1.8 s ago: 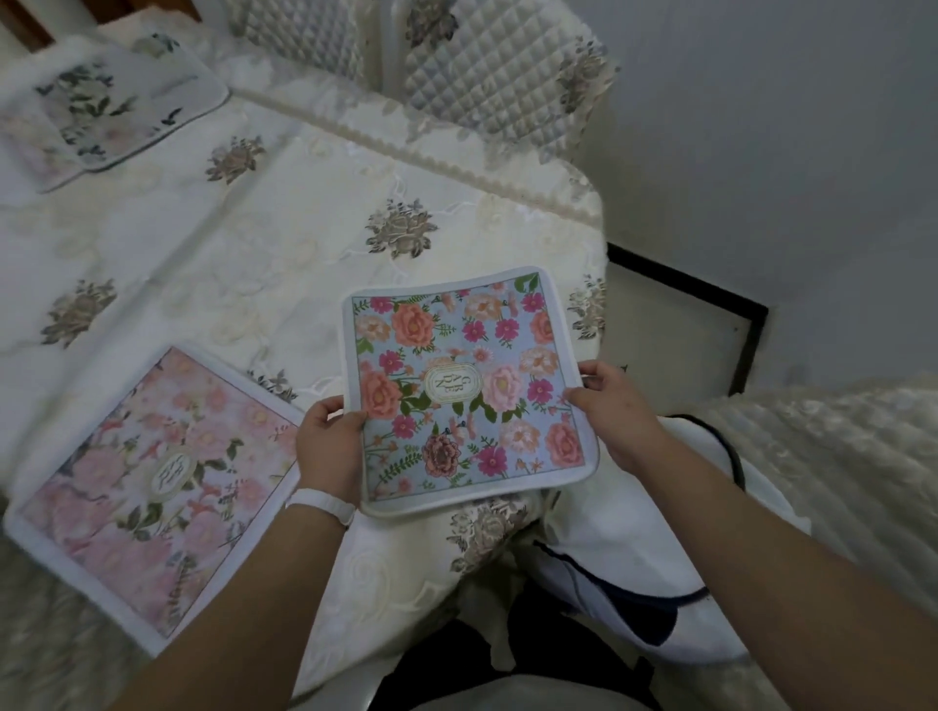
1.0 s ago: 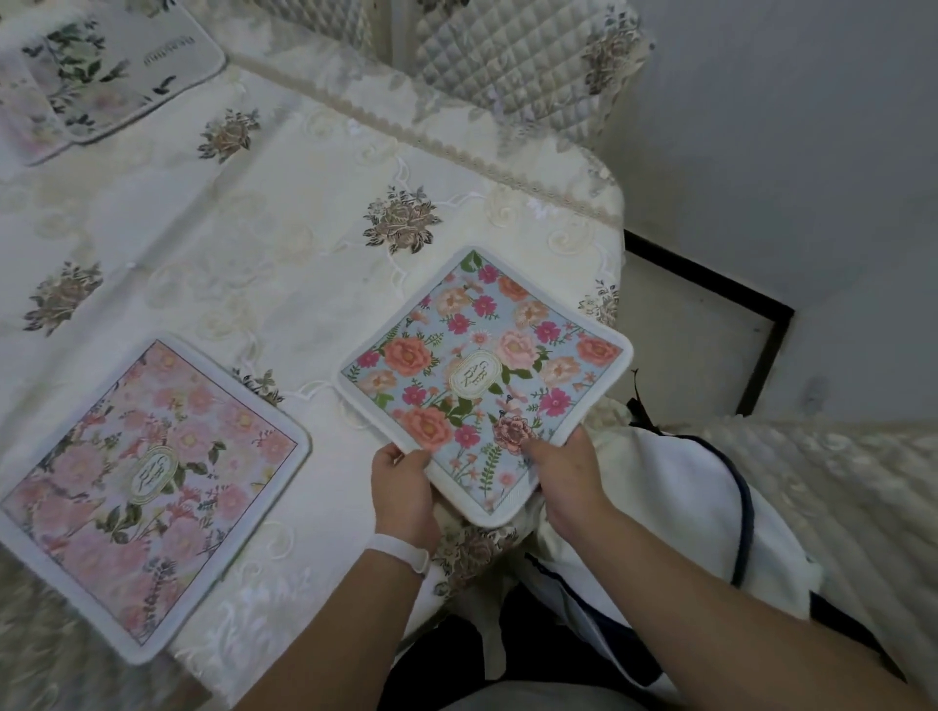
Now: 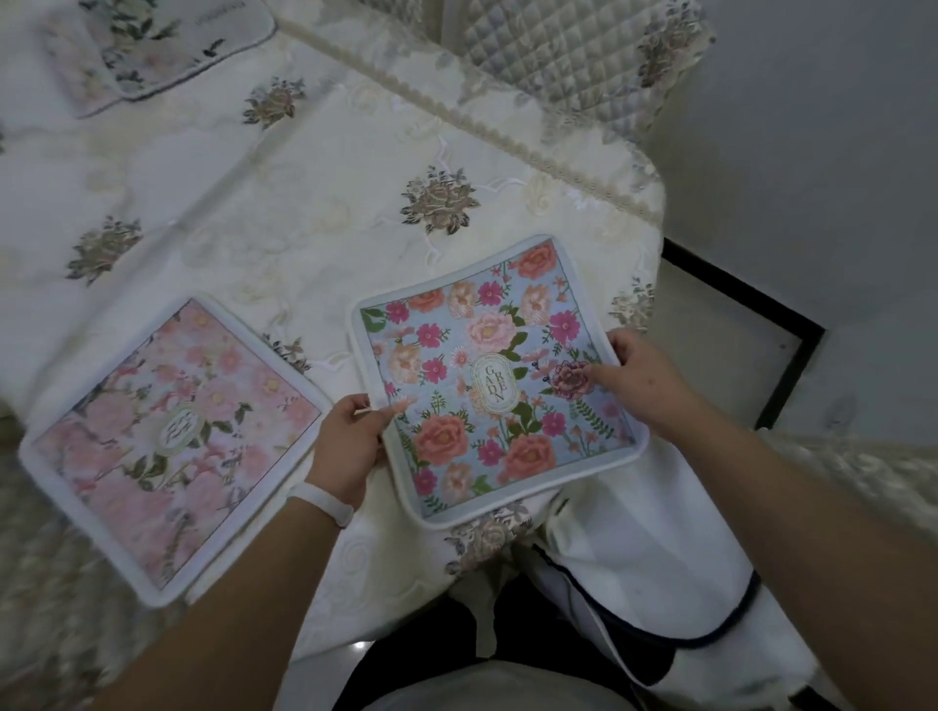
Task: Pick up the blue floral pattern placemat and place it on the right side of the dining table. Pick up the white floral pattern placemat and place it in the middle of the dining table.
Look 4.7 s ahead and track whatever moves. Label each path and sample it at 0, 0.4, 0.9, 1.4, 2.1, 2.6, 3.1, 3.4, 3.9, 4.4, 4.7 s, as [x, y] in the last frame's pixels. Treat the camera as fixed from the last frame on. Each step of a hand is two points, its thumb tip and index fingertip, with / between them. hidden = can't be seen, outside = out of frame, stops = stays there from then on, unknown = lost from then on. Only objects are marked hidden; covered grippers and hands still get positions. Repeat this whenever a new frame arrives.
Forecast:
blue floral placemat: [494, 381] [482, 387] [474, 390] [474, 392] [477, 392] [479, 391] [491, 366] [491, 366] [491, 366] hidden hidden
left hand: [398, 408]/[380, 410] [393, 454]/[391, 459] [436, 505]/[403, 493] [488, 559]/[447, 533] [492, 554]/[453, 534] [474, 542]/[442, 520] [191, 658]/[177, 618] outside outside outside outside
right hand: [584, 367]/[588, 354] [555, 328]/[555, 319] [587, 398]/[588, 363] [600, 413]/[590, 370] [608, 411]/[596, 375] [598, 397]/[596, 365] [412, 509]/[417, 475] [211, 662]/[216, 598] outside outside outside

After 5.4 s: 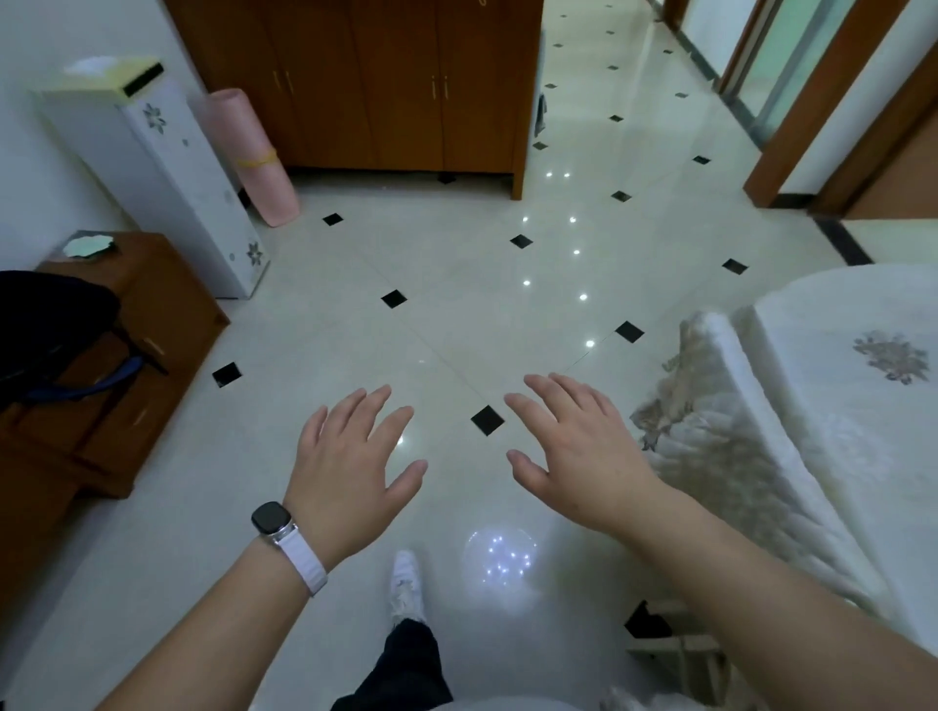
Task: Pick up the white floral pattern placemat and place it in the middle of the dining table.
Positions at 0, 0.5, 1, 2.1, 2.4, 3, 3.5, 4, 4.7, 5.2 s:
left hand: [418, 464]/[402, 423] [369, 275]/[371, 257] [441, 205]/[444, 194] [599, 92]/[606, 95] [643, 86]/[651, 93] [805, 91]/[801, 110] [912, 114]/[907, 133] outside outside outside
right hand: [519, 454]/[520, 408] [447, 277]/[464, 256] [500, 218]/[512, 206] [628, 106]/[639, 109] [667, 101]/[680, 104] [816, 124]/[828, 131] [921, 140]/[933, 153] outside outside outside

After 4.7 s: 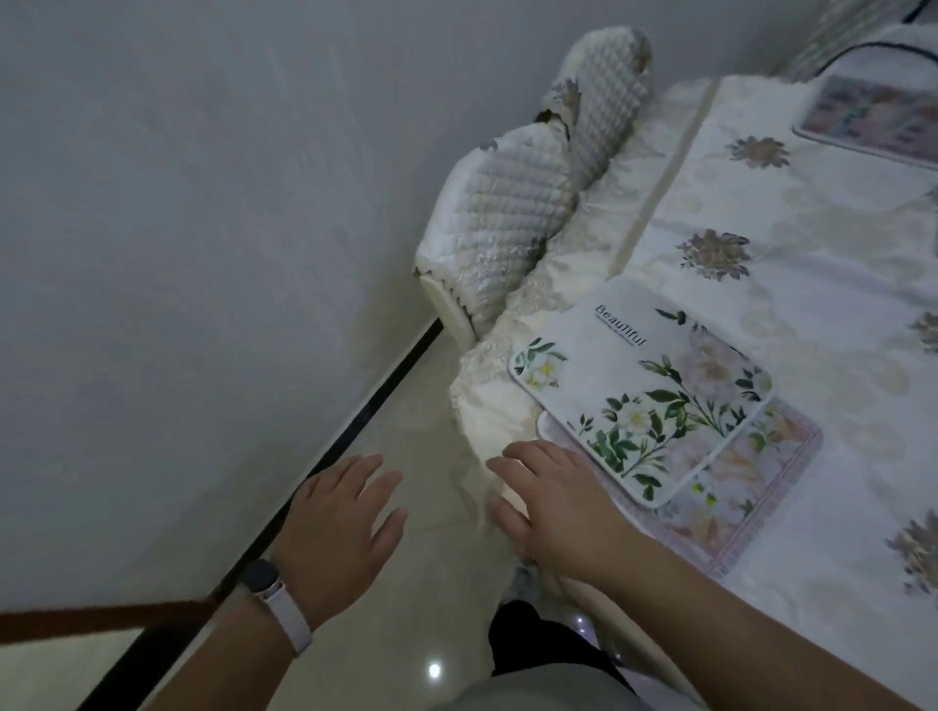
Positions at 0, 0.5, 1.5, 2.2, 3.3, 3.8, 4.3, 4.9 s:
white floral "Beautiful" placemat: [640, 386] [640, 386] [623, 368] [600, 325] [405, 204] [361, 168] [428, 139] [554, 109]
left hand: [398, 513]/[392, 489] [537, 372]/[527, 362] [555, 312]/[564, 310] [537, 264]/[546, 262] [306, 196]/[308, 182] [278, 156]/[278, 141] [354, 120]/[357, 106] [493, 71]/[500, 62]
right hand: [501, 504]/[497, 473] [655, 398]/[656, 389] [688, 417]/[687, 421] [639, 382]/[641, 369] [481, 237]/[481, 219] [415, 193]/[415, 172] [466, 165]/[472, 148] [583, 140]/[587, 128]

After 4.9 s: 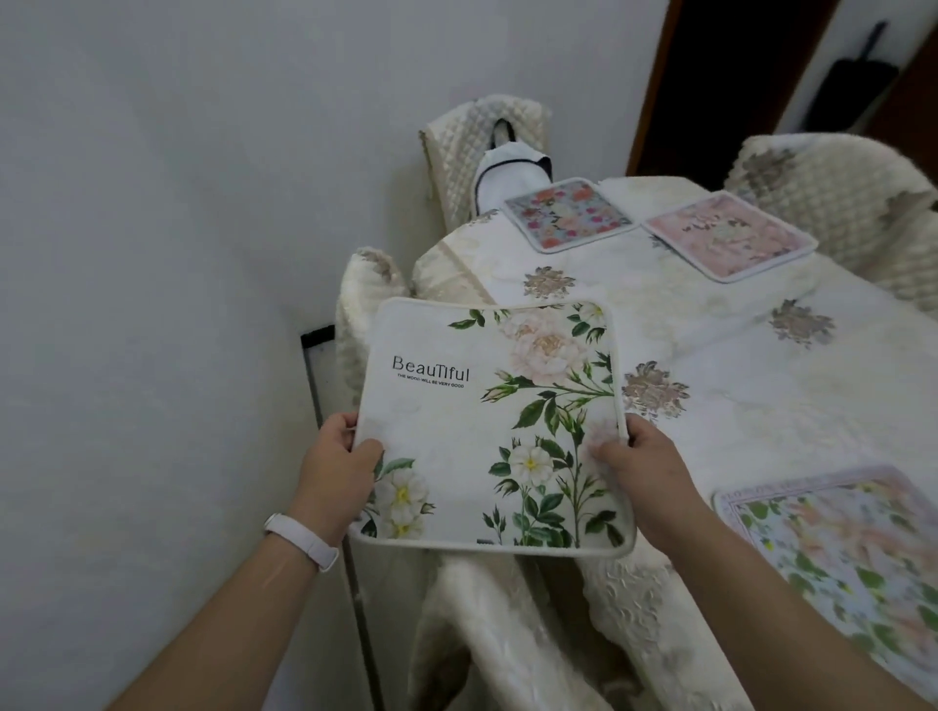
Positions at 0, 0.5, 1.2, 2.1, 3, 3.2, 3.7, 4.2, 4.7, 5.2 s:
white floral "Beautiful" placemat: [494, 424] [534, 370] [527, 347] [527, 343] [519, 365] [520, 362] [523, 364] [524, 366] [526, 365] [527, 355]
left hand: [377, 442]/[374, 425] [453, 327]/[458, 319] [443, 264]/[449, 260] [460, 252]/[469, 248] [456, 281]/[466, 274] [437, 296]/[462, 282] [431, 299]/[462, 287] [432, 305]/[466, 285] [431, 301]/[468, 281] [441, 284]/[464, 278]
right hand: [596, 443]/[586, 429] [619, 371]/[610, 355] [540, 333]/[542, 325] [519, 315]/[515, 317] [503, 358]/[528, 357] [484, 360]/[515, 358] [469, 363]/[510, 356] [471, 365]/[511, 357] [467, 362]/[507, 357] [473, 349]/[505, 352]

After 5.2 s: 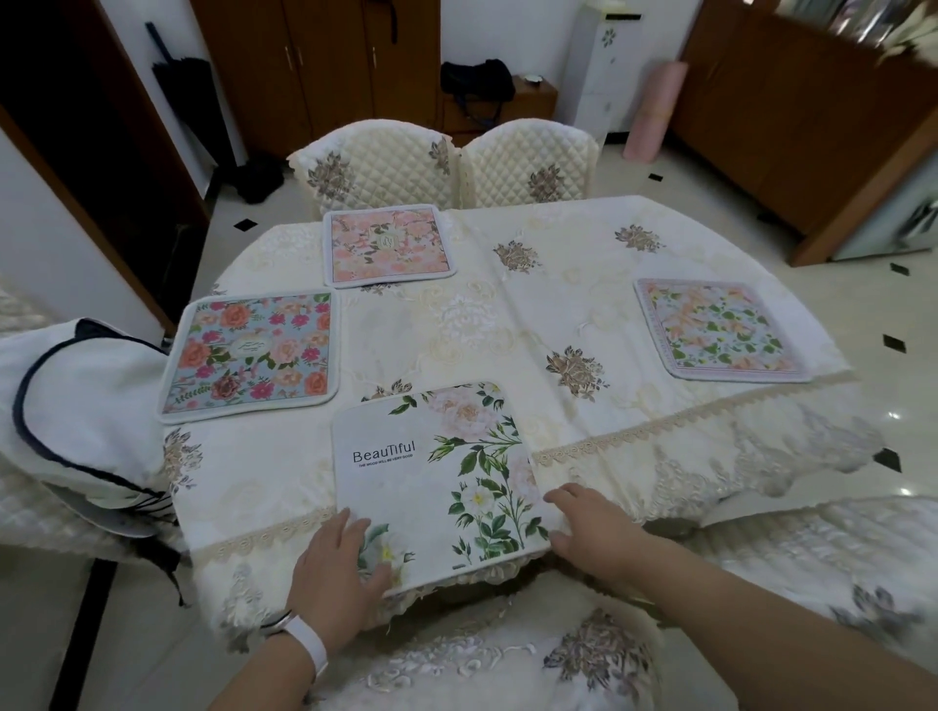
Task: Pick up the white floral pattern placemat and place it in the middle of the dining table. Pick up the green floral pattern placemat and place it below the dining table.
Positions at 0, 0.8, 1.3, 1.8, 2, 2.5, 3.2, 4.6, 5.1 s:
left hand: [390, 562]/[368, 521] [672, 452]/[639, 429] [747, 434]/[705, 411] [807, 417]/[761, 396] [849, 406]/[810, 384] outside/[913, 342] [856, 302]/[809, 303] [770, 349]/[744, 360] [760, 352]/[746, 371]
right hand: [550, 530]/[545, 491] [759, 412]/[737, 389] [830, 407]/[803, 386] [881, 401]/[854, 375] [907, 390]/[879, 365] outside [928, 291]/[899, 279] [734, 280]/[705, 274] [714, 273]/[705, 274]

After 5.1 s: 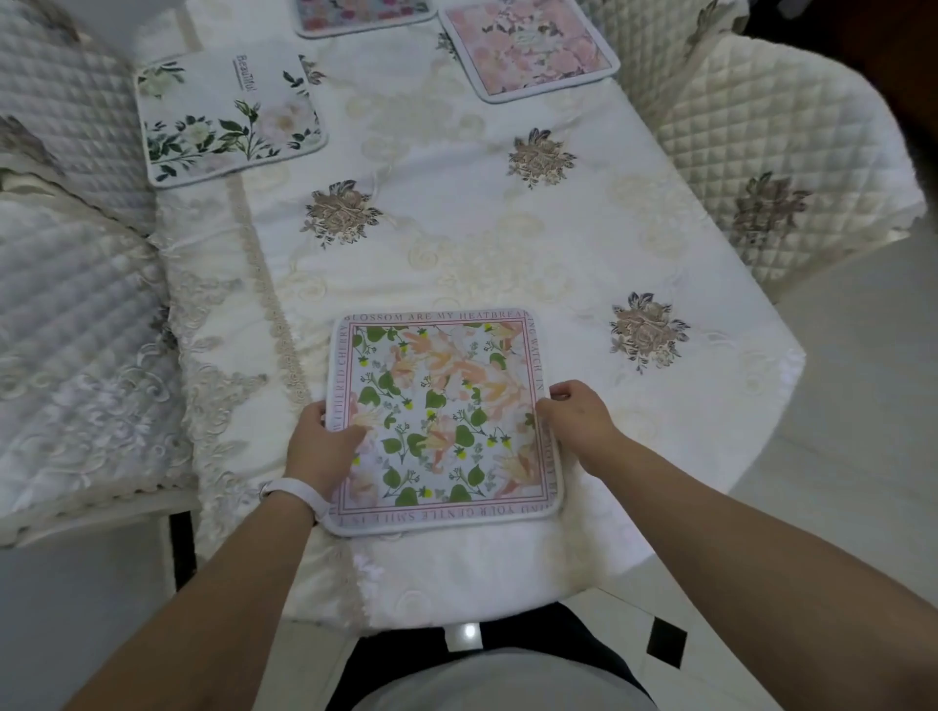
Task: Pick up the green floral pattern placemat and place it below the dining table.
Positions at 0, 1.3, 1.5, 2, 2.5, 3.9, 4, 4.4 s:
green-leaf floral placemat with pink border: [440, 416] [798, 502] outside outside [908, 326] [653, 210] [649, 209] [638, 220]
left hand: [360, 426]/[336, 405] [696, 472]/[700, 436] [835, 506]/[852, 475] [933, 473]/[932, 438] [807, 323]/[801, 298] [617, 214]/[595, 205] [611, 215]/[586, 207] [604, 249]/[567, 240]
right hand: [541, 402]/[546, 397] outside/[930, 563] outside outside outside [724, 197]/[720, 189] [720, 196]/[714, 187] [716, 207]/[708, 193]

